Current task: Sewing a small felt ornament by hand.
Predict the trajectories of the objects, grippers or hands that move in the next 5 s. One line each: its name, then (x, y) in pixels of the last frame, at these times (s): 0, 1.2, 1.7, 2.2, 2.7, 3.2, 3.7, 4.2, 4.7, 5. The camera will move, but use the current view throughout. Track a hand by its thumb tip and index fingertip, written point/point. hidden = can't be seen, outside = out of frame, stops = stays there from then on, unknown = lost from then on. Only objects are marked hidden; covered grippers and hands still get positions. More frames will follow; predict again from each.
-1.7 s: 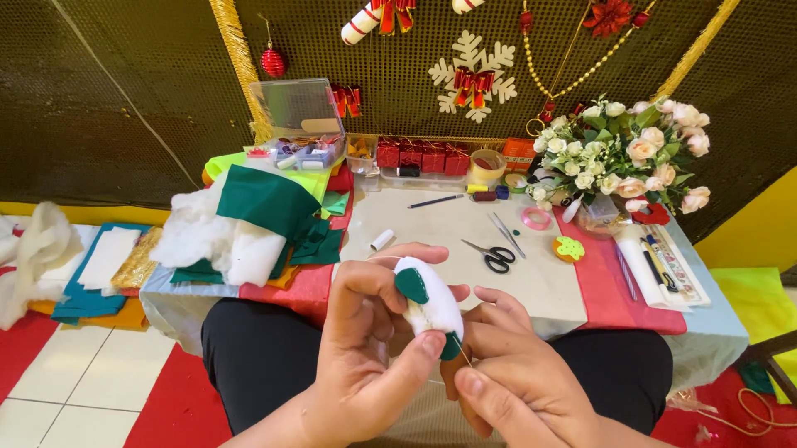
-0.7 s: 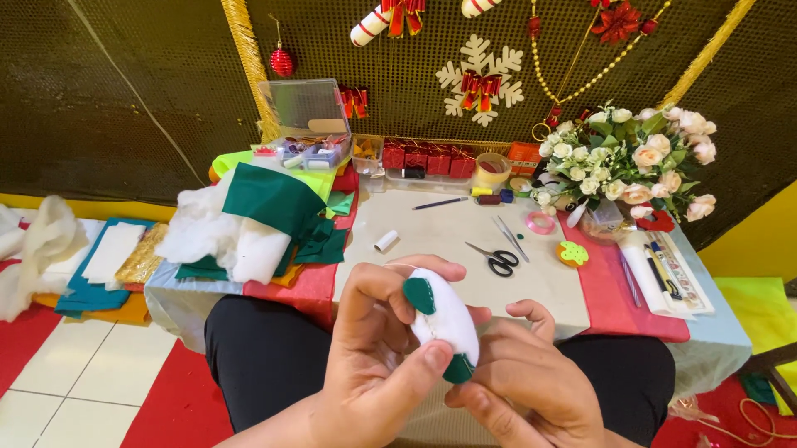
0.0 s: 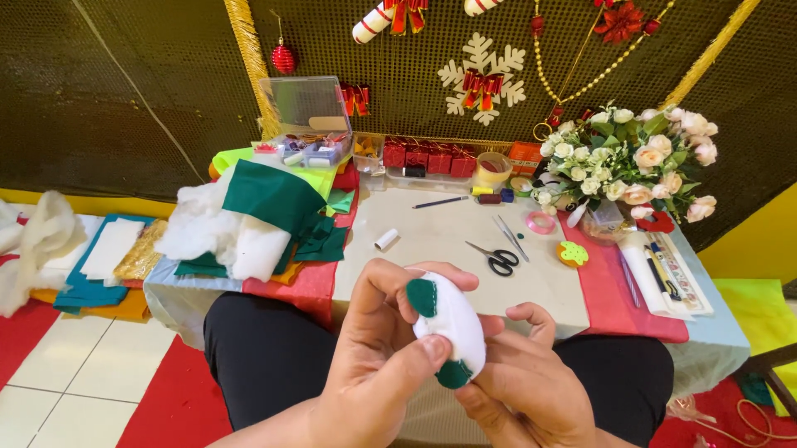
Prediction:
white stuffed felt ornament with green ears: (447, 326) (450, 330) (460, 333) (454, 321) (459, 320) (456, 323) (470, 349) (450, 301) (488, 285) (547, 237)
sewing needle with white thread: (468, 367) (470, 374) (474, 349) (484, 341) (490, 334) (485, 341) (560, 284) hidden hidden hidden
left hand: (438, 351)/(420, 306) (442, 358)/(419, 316) (452, 377)/(426, 323) (473, 365)/(438, 333) (473, 366)/(452, 340) (473, 366)/(449, 340) (471, 388)/(453, 333) (448, 344)/(422, 295) (434, 363)/(455, 286) (435, 375)/(441, 336)
right hand: (457, 389)/(450, 385) (469, 417)/(481, 401) (473, 388)/(506, 379) (485, 369)/(497, 340) (510, 357)/(506, 344) (494, 350)/(494, 333) (574, 269)/(554, 278) (506, 325)/(498, 258) (495, 325)/(498, 269) (546, 273)/(543, 216)

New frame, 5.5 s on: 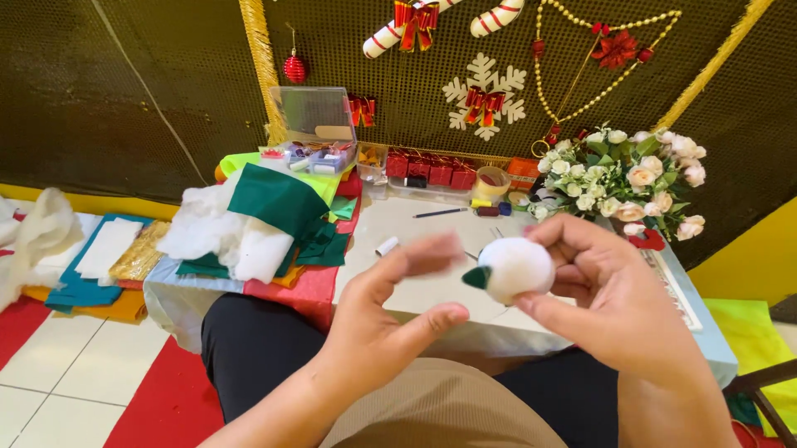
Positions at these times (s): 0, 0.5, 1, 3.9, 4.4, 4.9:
white stuffed felt ornament with green ears: (513, 270) (516, 253) (455, 296) (328, 268) (329, 259) (446, 345)
left hand: (463, 318)/(443, 255) (435, 307)/(441, 287) (439, 317)/(470, 296) (344, 277)/(339, 265) (352, 255)/(339, 248) (452, 365)/(462, 360)
right hand: (529, 308)/(525, 254) (535, 284)/(509, 238) (564, 273)/(530, 252) unknown

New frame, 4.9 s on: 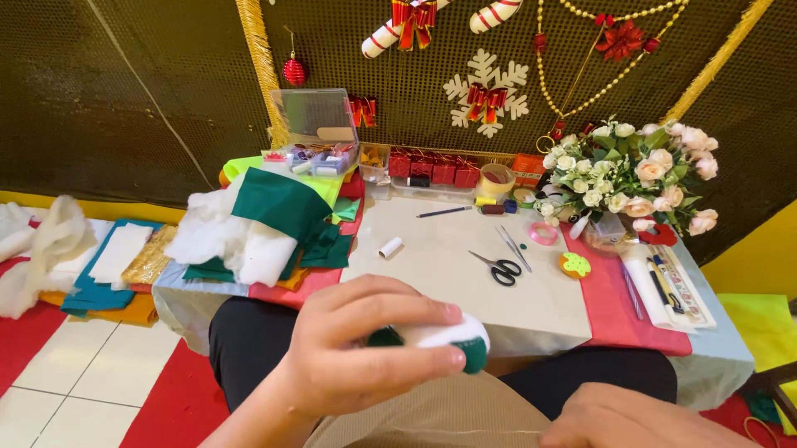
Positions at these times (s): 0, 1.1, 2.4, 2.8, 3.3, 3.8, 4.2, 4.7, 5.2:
white stuffed felt ornament with green ears: (442, 341) (471, 386) (468, 386) (462, 396) (461, 411) (458, 404) stops
sewing needle with white thread: hidden (500, 413) (503, 417) (511, 414) (500, 416) (502, 430) (504, 440) outside (503, 447)
left hand: (449, 361)/(458, 356) (461, 405)/(453, 401) (464, 405)/(474, 408) (471, 414)/(471, 423) (464, 419)/(460, 432) (455, 417)/(469, 437) stops
right hand: outside (556, 443)/(525, 412) (528, 444)/(539, 416) (516, 429)/(511, 418) (514, 417)/(505, 415) (530, 444)/(506, 424) (532, 447)/(511, 426) outside/(559, 446) (564, 447)/outside

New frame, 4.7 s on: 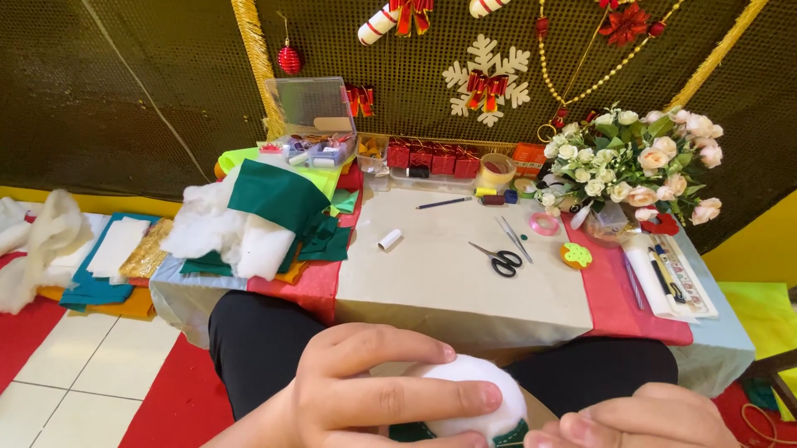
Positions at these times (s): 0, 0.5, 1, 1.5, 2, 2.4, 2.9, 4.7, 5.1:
white stuffed felt ornament with green ears: (471, 399) (472, 400) (474, 400) (473, 399) (468, 403) (475, 416) (479, 417) (430, 320) (428, 328)
left hand: (468, 414)/(475, 437) (470, 408)/(479, 435) (473, 413)/(479, 436) (471, 418)/(479, 428) (470, 416)/(480, 430) (471, 408)/(486, 400) (473, 412)/(486, 404) (424, 335)/(392, 352) (418, 361)/(369, 367)
right hand: (578, 447)/(568, 439) (572, 440)/(560, 443) outside/(558, 420) (544, 445)/(553, 420) (532, 440)/(519, 413) (537, 435)/(516, 421) (530, 421)/(521, 429) (547, 447)/(537, 389) (595, 389)/(578, 404)

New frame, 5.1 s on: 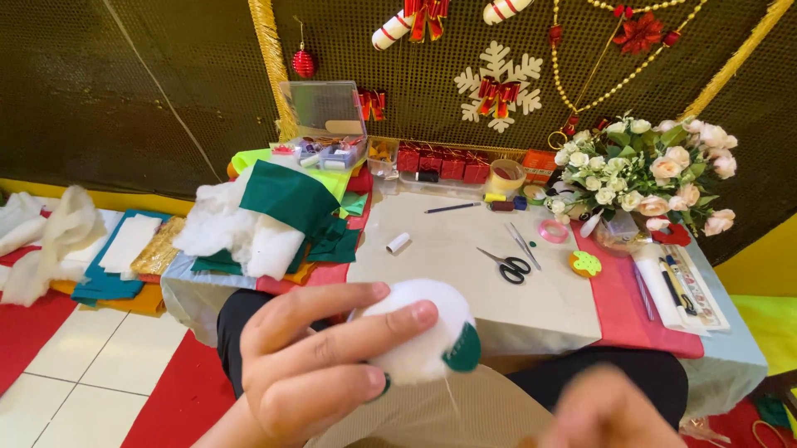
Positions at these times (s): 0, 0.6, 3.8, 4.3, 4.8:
white stuffed felt ornament with green ears: (421, 333) (433, 329) (377, 279) (372, 262) (407, 316)
left hand: (411, 367)/(361, 371) (422, 362)/(379, 368) (358, 282)/(338, 319) (355, 266)/(334, 296) (396, 337)/(360, 347)
right hand: (590, 397)/(574, 413) (531, 429)/(526, 419) unknown

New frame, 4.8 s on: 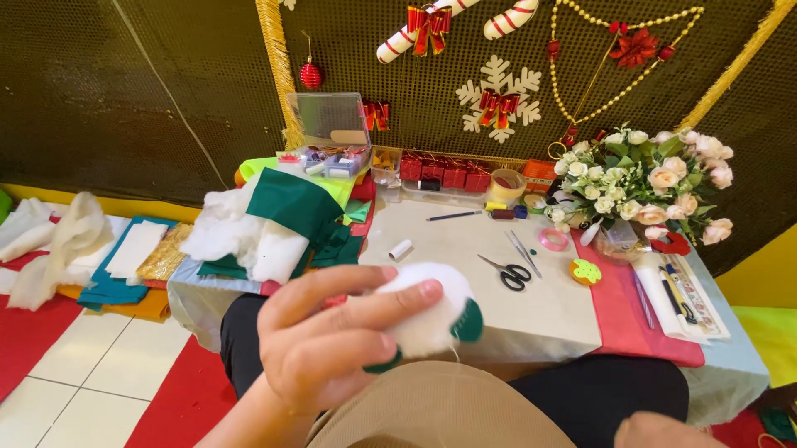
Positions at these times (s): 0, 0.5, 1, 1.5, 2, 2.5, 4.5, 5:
white stuffed felt ornament with green ears: (423, 311) (475, 367) (487, 373) (485, 371) (477, 357) (471, 332) (423, 275) (417, 271)
left hand: (412, 331)/(379, 338) (452, 394)/(432, 386) (469, 380)/(457, 387) (474, 377)/(459, 383) (465, 369)/(450, 367) (470, 344)/(449, 348) (429, 298)/(427, 293) (426, 292)/(426, 284)
right hand: outside/(701, 434) (554, 439)/(547, 410) (537, 421)/(538, 408) (530, 428)/(526, 401) outside/(536, 424) outside/(535, 406) unknown

